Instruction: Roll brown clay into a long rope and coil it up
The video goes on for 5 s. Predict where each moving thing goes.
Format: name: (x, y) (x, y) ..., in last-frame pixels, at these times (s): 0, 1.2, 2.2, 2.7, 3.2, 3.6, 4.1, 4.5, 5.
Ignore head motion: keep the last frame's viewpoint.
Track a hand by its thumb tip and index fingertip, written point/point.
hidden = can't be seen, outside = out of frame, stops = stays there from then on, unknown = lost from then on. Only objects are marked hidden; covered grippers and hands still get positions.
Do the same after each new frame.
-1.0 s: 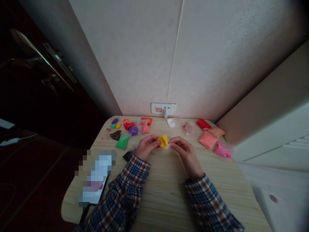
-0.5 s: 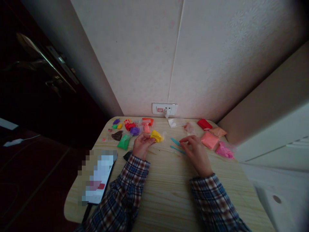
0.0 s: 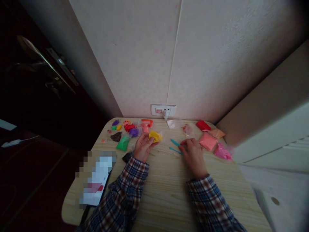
yellow clay in clear plastic bag: (155, 136) (152, 141) (155, 140) (157, 143) (157, 144) (155, 145) (156, 145) stops
thin turquoise sculpting stick: (179, 152) (170, 151) (173, 148) stops
left hand: (155, 138)/(151, 136) (155, 139)/(154, 135) (161, 144)/(158, 137) (163, 149)/(162, 140) (156, 139)/(161, 139) (156, 138)/(160, 138) (156, 138)/(161, 138) (152, 134)/(162, 140) (155, 136)/(163, 141)
right hand: (181, 145)/(181, 145) (166, 150)/(167, 153) (171, 148)/(171, 149) (170, 148)/(171, 149) (170, 150)/(168, 150) (169, 151)/(166, 152) (170, 150)/(167, 150) (169, 150)/(167, 148) (170, 149)/(170, 150)

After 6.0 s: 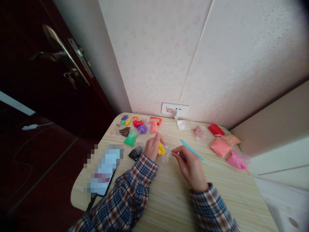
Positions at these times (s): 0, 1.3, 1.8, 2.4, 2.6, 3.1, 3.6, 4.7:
yellow clay in clear plastic bag: (162, 150) (165, 145) (161, 148) (164, 149) (165, 149) (175, 141) (172, 146) (174, 149)
thin turquoise sculpting stick: (176, 153) (179, 151) (175, 155) (175, 155) (176, 154) (182, 148) (182, 151) (182, 152)
left hand: (159, 132)/(164, 147) (164, 149)/(170, 142) (166, 154)/(165, 150) (175, 159)/(170, 155) (177, 159)/(171, 156) (180, 153)/(175, 138) (166, 148)/(173, 133) (176, 153)/(169, 148)
right hand: (174, 153)/(173, 155) (178, 150)/(175, 152) (177, 156)/(175, 159) (175, 155)/(172, 157) (177, 153)/(173, 157) (184, 147)/(181, 153) (183, 149)/(179, 153) (183, 150)/(180, 152)

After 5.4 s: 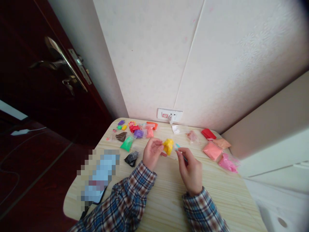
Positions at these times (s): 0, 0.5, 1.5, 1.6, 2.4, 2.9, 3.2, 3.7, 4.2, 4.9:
yellow clay in clear plastic bag: (168, 146) (169, 143) (168, 145) (168, 146) (167, 145) (170, 149) (168, 152) (162, 140) (162, 140) (167, 145)
thin turquoise sculpting stick: (181, 155) (176, 153) (175, 155) (174, 155) (173, 153) (175, 156) (175, 159) (184, 152) (176, 153) (178, 153)
left hand: (166, 145)/(161, 143) (167, 145)/(162, 141) (165, 146)/(164, 144) (164, 146)/(164, 144) (161, 147)/(163, 145) (163, 148)/(165, 147) (166, 149)/(165, 150) (159, 141)/(158, 140) (159, 142)/(158, 142) (164, 147)/(165, 148)
right hand: (180, 152)/(178, 151) (174, 154)/(173, 154) (173, 153)/(171, 153) (172, 154)/(171, 153) (173, 152)/(170, 157) (174, 155)/(173, 160) (173, 159)/(171, 166) (183, 151)/(180, 153) (174, 154)/(172, 157) (176, 152)/(175, 161)

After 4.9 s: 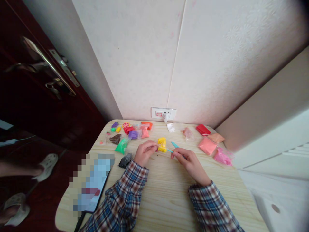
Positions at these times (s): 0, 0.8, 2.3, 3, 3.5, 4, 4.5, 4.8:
yellow clay in clear plastic bag: (162, 145) (164, 157) (163, 143) (167, 151) (166, 151) (163, 152) stops
thin turquoise sculpting stick: (174, 153) (172, 165) (177, 158) (174, 169) (177, 167) (171, 167) (172, 170) (169, 170)
right hand: (172, 152)/(172, 160) (172, 164)/(173, 175) (187, 144)/(171, 148) (171, 152)/(170, 152) (173, 151)/(169, 152) (169, 156)/(164, 153) (167, 153)/(166, 155) (166, 154)/(165, 156)

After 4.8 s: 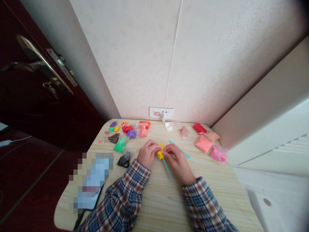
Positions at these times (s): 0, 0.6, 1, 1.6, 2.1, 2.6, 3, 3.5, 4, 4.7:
yellow clay in clear plastic bag: (161, 152) (163, 154) (166, 149) (163, 147) (163, 147) (163, 146) (162, 145) (160, 144) (155, 152) (154, 148)
thin turquoise sculpting stick: (167, 168) (175, 168) (184, 159) (182, 146) (179, 148) (179, 147) (178, 147) (177, 146) (177, 147) (170, 149)
left hand: (157, 147)/(162, 151) (160, 147)/(163, 148) (166, 156)/(166, 144) (166, 156)/(162, 146) (164, 152)/(161, 148) (162, 148)/(162, 145) (160, 146)/(160, 145) (157, 144)/(157, 141) (156, 143)/(157, 147) (152, 139)/(154, 144)
right hand: (164, 152)/(163, 155) (166, 151)/(166, 153) (172, 147)/(167, 148) (200, 142)/(185, 141) (176, 147)/(173, 149) (179, 147)/(176, 148) (181, 147)/(179, 147) (180, 146)/(178, 148) (181, 144)/(178, 153) (174, 148)/(173, 155)

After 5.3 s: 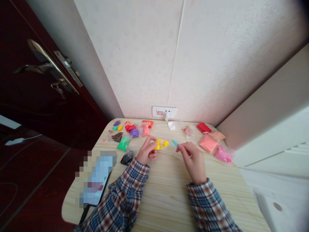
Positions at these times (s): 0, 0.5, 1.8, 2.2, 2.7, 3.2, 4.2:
yellow clay in clear plastic bag: (160, 145) (162, 150) (142, 138) (141, 138) (141, 138) (141, 137) (139, 136)
thin turquoise sculpting stick: (177, 148) (172, 151) (158, 141) (157, 141) (157, 140) (157, 141) (155, 139)
left hand: (158, 143)/(155, 142) (159, 145)/(158, 145) (139, 135)/(137, 143) (137, 133)/(135, 145) (139, 134)/(136, 144) (139, 134)/(135, 144) (137, 134)/(134, 143)
right hand: (178, 145)/(176, 153) (172, 148)/(173, 159) (173, 167)/(166, 156) (167, 162)/(160, 153) (165, 163)/(157, 153) (185, 158)/(180, 152) (162, 153)/(160, 154)

